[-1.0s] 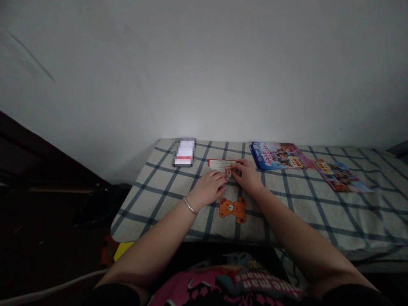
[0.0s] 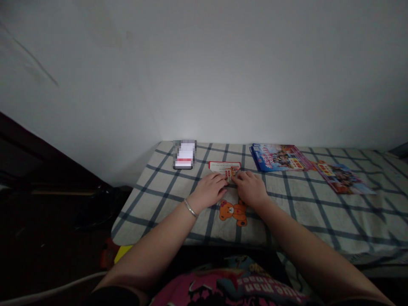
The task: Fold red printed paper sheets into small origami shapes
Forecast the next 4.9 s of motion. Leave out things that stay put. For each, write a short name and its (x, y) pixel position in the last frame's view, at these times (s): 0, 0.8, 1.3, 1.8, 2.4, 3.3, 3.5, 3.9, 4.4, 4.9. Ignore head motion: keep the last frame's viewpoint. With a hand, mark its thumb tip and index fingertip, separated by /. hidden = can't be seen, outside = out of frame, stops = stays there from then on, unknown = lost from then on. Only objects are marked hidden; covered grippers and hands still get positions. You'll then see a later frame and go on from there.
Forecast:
left hand: (226, 190)/(228, 186) (226, 191)/(228, 185) (223, 190)/(228, 186) (222, 189)/(228, 187) (218, 184)/(221, 181) (225, 189)/(222, 174) (227, 195)/(225, 176) (220, 188)/(226, 182) (215, 189)/(225, 180) (221, 189)/(224, 175)
right hand: (238, 184)/(232, 179) (235, 184)/(231, 182) (236, 182)/(233, 176) (241, 177)/(238, 171) (236, 188)/(235, 190) (239, 187)/(229, 184) (236, 186)/(230, 182) (235, 187)/(232, 182) (235, 186)/(232, 183) (233, 189)/(230, 180)

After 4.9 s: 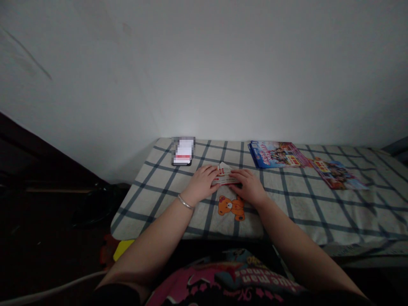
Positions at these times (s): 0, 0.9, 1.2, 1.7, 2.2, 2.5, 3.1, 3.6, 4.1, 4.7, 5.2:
left hand: (220, 185)/(222, 172) (222, 188)/(223, 174) (222, 188)/(223, 175) (221, 184)/(224, 177) (220, 183)/(222, 180) (221, 185)/(221, 181) (220, 181)/(222, 179) (219, 177)/(220, 177) (220, 178)/(216, 179) (219, 177)/(221, 172) (220, 179)/(223, 173)
right hand: (231, 185)/(228, 177) (229, 187)/(227, 186) (228, 187)/(228, 186) (229, 183)/(230, 184) (229, 185)/(228, 184) (228, 187)/(228, 184) (231, 180)/(230, 182) (232, 176)/(231, 176) (232, 174)/(233, 173) stops

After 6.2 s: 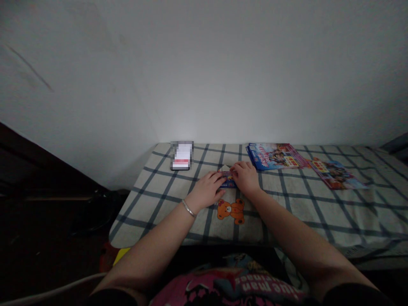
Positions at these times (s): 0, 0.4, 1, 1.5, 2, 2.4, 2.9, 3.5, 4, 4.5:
left hand: (225, 191)/(227, 179) (225, 190)/(227, 180) (217, 184)/(218, 181) (211, 180)/(213, 179) (210, 179)/(211, 179) (212, 182)/(215, 170) (216, 184)/(219, 173) (213, 177)/(216, 174) (212, 181)/(216, 180) (222, 194)/(227, 186)
right hand: (233, 172)/(231, 171) (232, 185)/(227, 181) (236, 182)/(229, 180) (244, 182)/(239, 181) (248, 180)/(244, 181) (242, 178)/(242, 172) (238, 182)/(236, 178) (241, 178)/(239, 178) (238, 182)/(237, 183) (239, 184)/(237, 183)

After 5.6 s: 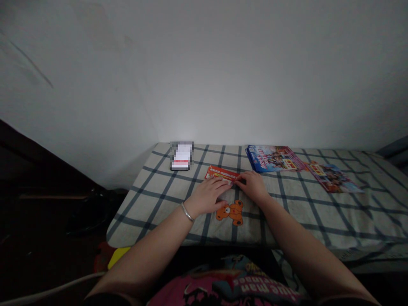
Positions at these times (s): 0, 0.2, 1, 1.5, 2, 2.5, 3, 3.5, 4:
left hand: (227, 204)/(233, 187) (230, 205)/(233, 185) (232, 200)/(235, 186) (229, 199)/(232, 187) (225, 196)/(229, 187) (221, 191)/(226, 185) (216, 189)/(226, 185) (223, 188)/(221, 180) (224, 192)/(223, 181)
right hand: (235, 181)/(237, 182) (235, 181)/(238, 181) (236, 182)/(237, 173) (241, 181)/(237, 173) (243, 180)/(236, 173) (237, 180)/(235, 184) (239, 179)/(235, 172) (238, 183)/(230, 175) (240, 182)/(232, 174)

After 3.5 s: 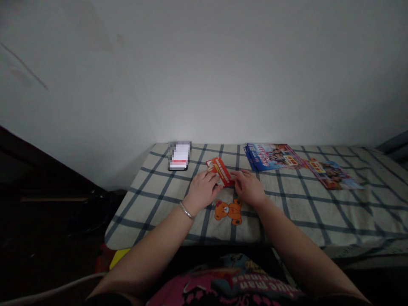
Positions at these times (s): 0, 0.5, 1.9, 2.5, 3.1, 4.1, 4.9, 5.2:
left hand: (221, 187)/(220, 179) (223, 191)/(222, 180) (218, 183)/(215, 181) (216, 180)/(213, 178) (217, 179)/(214, 176) (217, 183)/(223, 179) (222, 191)/(226, 181) (218, 187)/(220, 184)
right hand: (237, 182)/(229, 174) (239, 180)/(231, 173) (232, 179)/(232, 179) (231, 176)/(233, 176) (232, 176)/(235, 177) (238, 174)/(237, 174) stops

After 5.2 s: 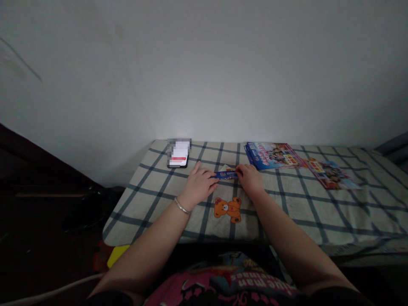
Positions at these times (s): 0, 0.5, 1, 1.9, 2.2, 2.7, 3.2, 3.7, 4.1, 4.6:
left hand: (217, 185)/(219, 182) (213, 181)/(212, 181) (222, 190)/(227, 180) (222, 189)/(223, 177) (221, 188)/(223, 177) (222, 188)/(225, 177) (220, 186)/(224, 178) (217, 185)/(223, 179) (215, 181)/(217, 171) (214, 181)/(214, 172)
right hand: (237, 172)/(236, 172) (238, 172)/(236, 172) (237, 170)/(235, 169) (231, 180)/(224, 176) (230, 180)/(224, 176) (238, 176)/(231, 172) (244, 173)/(239, 169) (234, 173)/(234, 163) (229, 180)/(228, 173) (229, 181)/(227, 174)

